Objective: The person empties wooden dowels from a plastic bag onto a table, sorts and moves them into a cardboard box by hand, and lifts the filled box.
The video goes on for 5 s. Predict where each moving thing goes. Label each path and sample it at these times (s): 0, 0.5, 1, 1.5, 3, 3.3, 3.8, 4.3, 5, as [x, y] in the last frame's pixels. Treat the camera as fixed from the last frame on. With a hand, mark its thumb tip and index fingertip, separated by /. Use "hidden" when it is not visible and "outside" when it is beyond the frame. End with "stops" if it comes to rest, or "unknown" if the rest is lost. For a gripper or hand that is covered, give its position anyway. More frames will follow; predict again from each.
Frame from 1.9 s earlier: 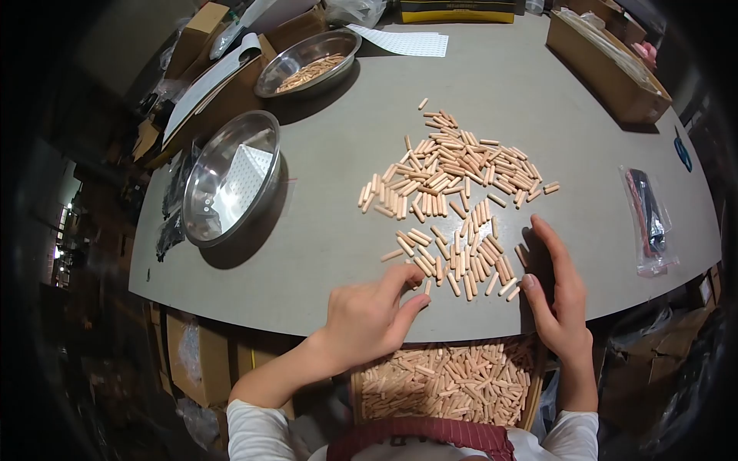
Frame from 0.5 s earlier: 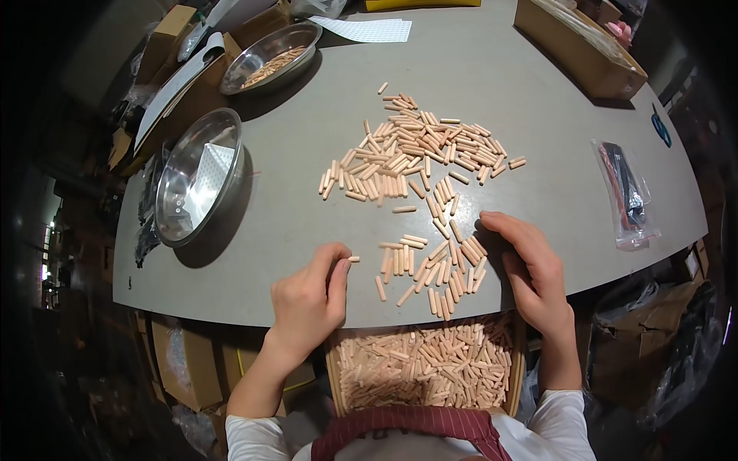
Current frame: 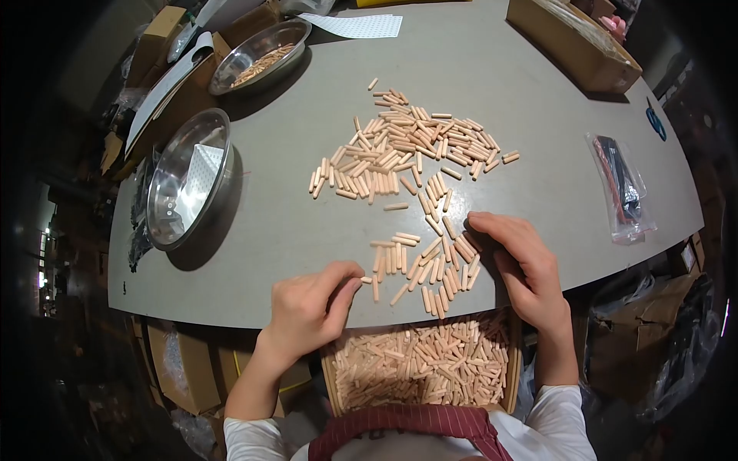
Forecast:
bunch of wooden dowels: [434, 263] [415, 264] [415, 258] [420, 270] hidden hidden hidden hidden hidden
bunch of wooden dowels: [455, 138] [455, 138] [455, 138] [455, 138] [444, 150] [445, 188] [446, 205] [453, 210] [463, 209]
wooden dowel: [363, 279] [396, 326] hidden hidden hidden hidden hidden hidden hidden
left hand: [354, 281]/[356, 275] [378, 320]/[386, 314] [363, 241]/[371, 227] [379, 249]/[388, 227] [372, 247]/[366, 231] [380, 264]/[372, 244] [384, 271]/[379, 248] [361, 116]/[336, 123] [308, 145]/[305, 167]
right hand: [510, 262]/[480, 222] [498, 329]/[459, 312] [468, 253]/[439, 218] [479, 262]/[445, 223] [417, 204]/[410, 137] [409, 282]/[407, 189] [417, 310]/[412, 220] [478, 251]/[490, 178] [516, 153]/[503, 122]

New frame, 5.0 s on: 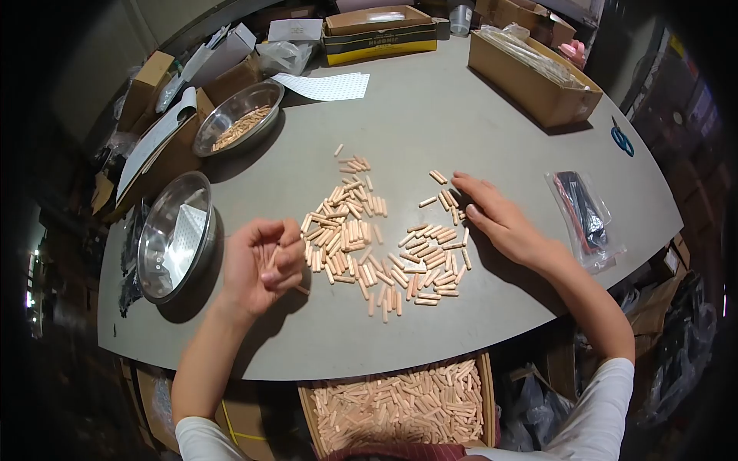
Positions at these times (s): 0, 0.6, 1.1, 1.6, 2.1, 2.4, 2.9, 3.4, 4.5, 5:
bunch of wooden dowels: [424, 265] [412, 275] [386, 286] stops
left hand: [279, 217]/[276, 239] [332, 338]/[330, 340] [354, 348]/[352, 335] [353, 346]/[354, 340] [350, 342]/[351, 335] [354, 342]/[347, 331] [339, 365]/[340, 355] [297, 343]/[315, 339] [367, 314]/[370, 292] [371, 319]/[365, 313]
right hand: [472, 207]/[459, 178] [426, 340]/[437, 257] [426, 214]/[430, 178] [447, 258]/[431, 219] [464, 239]/[453, 228] [453, 264]/[446, 255] [470, 278]/[453, 238] [462, 300]/[430, 288] [468, 305]/[454, 279] [468, 305]/[461, 274]

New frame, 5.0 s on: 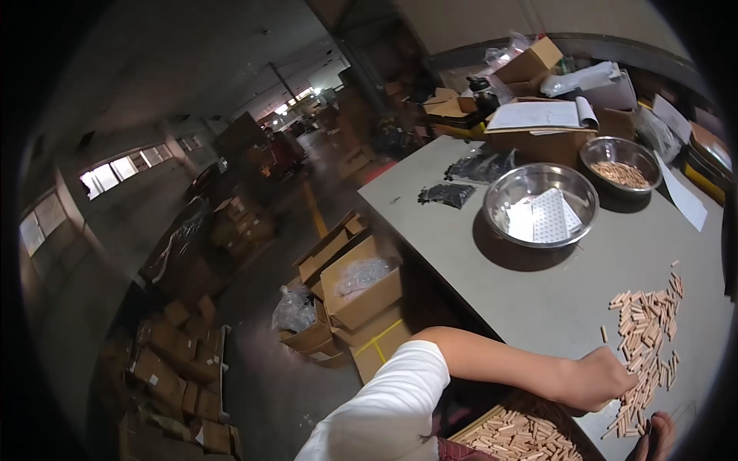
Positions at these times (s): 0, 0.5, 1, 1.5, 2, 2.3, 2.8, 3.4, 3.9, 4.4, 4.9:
bunch of wooden dowels: [646, 386] [646, 386] [646, 386] [645, 375] [645, 371] [644, 369] [648, 362] [641, 379] stops
left hand: [610, 394]/[614, 386] [623, 384]/[626, 375] [603, 339]/[589, 363] [597, 365]/[600, 372] [596, 375]/[601, 378] [598, 377]/[604, 381] [596, 405]/[594, 400] [600, 338]/[591, 360] [591, 367]/[593, 364] [602, 389]/[608, 384] [585, 424]/[595, 426]
right hand: [645, 440]/[659, 418] [650, 440]/[663, 418] [631, 453]/[643, 427] [632, 420]/[645, 394] [621, 409]/[636, 399] [622, 416]/[635, 399] [621, 416]/[628, 396] [651, 427]/[660, 392] [646, 440]/[658, 401] [642, 444]/[658, 402] outside/[618, 443]

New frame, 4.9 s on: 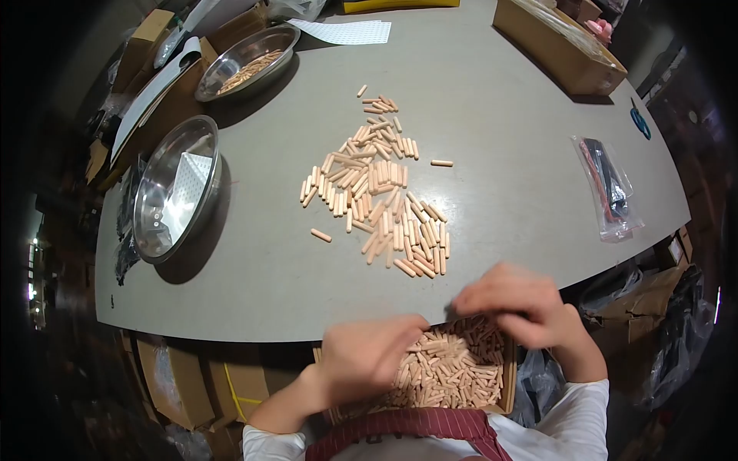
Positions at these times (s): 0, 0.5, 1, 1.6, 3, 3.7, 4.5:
bunch of wooden dowels: [413, 236] [412, 269] [429, 284] [418, 285] [431, 296] hidden hidden
wooden dowel: hidden hidden hidden hidden [447, 273] [474, 286] [442, 339]
left hand: [402, 329]/[416, 321] [363, 275]/[384, 233] [342, 289]/[357, 261] [363, 309]/[389, 289] [397, 301]/[432, 275] [390, 297]/[412, 287] [430, 356]/[427, 352]
right hand: [502, 315]/[466, 307] [463, 275]/[421, 241] [516, 274]/[490, 244] [485, 300]/[464, 285] [462, 277]/[455, 261] [481, 292]/[480, 279] [445, 352]/[439, 335]

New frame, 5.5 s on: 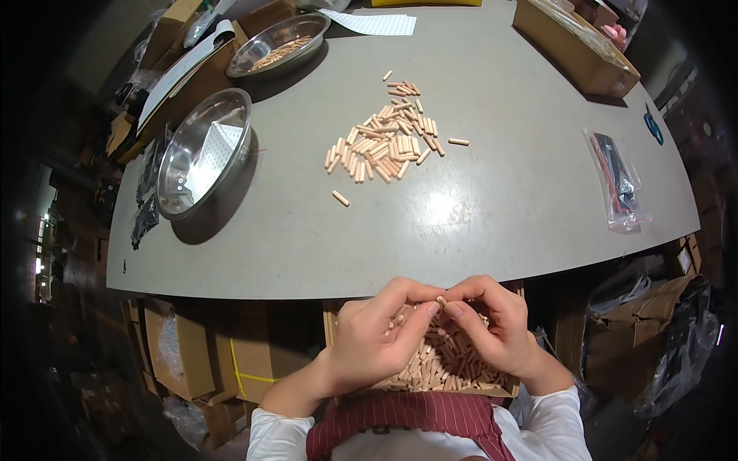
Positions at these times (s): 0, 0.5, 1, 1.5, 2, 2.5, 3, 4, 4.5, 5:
wooden dowel: [442, 302] [441, 304] [451, 307] [443, 322] [439, 340] [439, 339] [430, 319] [434, 323] hidden hidden
left hand: [427, 306]/[434, 293] [433, 309]/[429, 297] [434, 321]/[435, 310] [435, 335]/[442, 326] [435, 355]/[440, 357] [433, 354]/[432, 352] [427, 333]/[429, 328] [421, 340]/[427, 329] [422, 351]/[411, 359] [433, 350]/[425, 351]
right hand: [452, 307]/[447, 301] [451, 312]/[448, 302] [465, 308]/[463, 296] [453, 319]/[449, 312] [450, 337]/[444, 335] [456, 346]/[450, 346] [438, 321]/[436, 310] [432, 329]/[438, 322] [431, 342]/[440, 343] [441, 343]/[444, 343]

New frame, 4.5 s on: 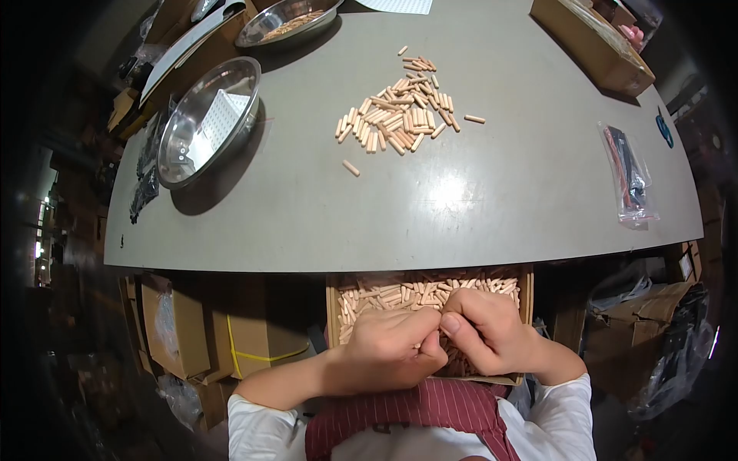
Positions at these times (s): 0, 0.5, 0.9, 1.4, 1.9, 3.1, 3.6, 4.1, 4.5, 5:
pile of wooden dowels: [397, 114] [397, 114] [397, 114] [397, 114] [397, 114] [395, 124] [394, 150] [385, 167] [395, 165] [408, 176]
left hand: [431, 331]/[420, 339] [442, 331]/[434, 331] [415, 302]/[406, 308] [407, 186]/[398, 192] [277, 3]/[280, 8] [443, 68]/[453, 64] [439, 203]/[437, 157] [395, 241]/[390, 169] [428, 228]/[417, 152] [387, 121]/[387, 107]
right hand: [442, 322]/[450, 323] [452, 323]/[454, 323] [434, 289]/[453, 297] [422, 167]/[423, 193] [483, 89]/[476, 98] [492, 101]/[480, 82] [434, 196]/[434, 126] [453, 271]/[465, 187] [416, 255]/[426, 178] [528, 200]/[523, 168]

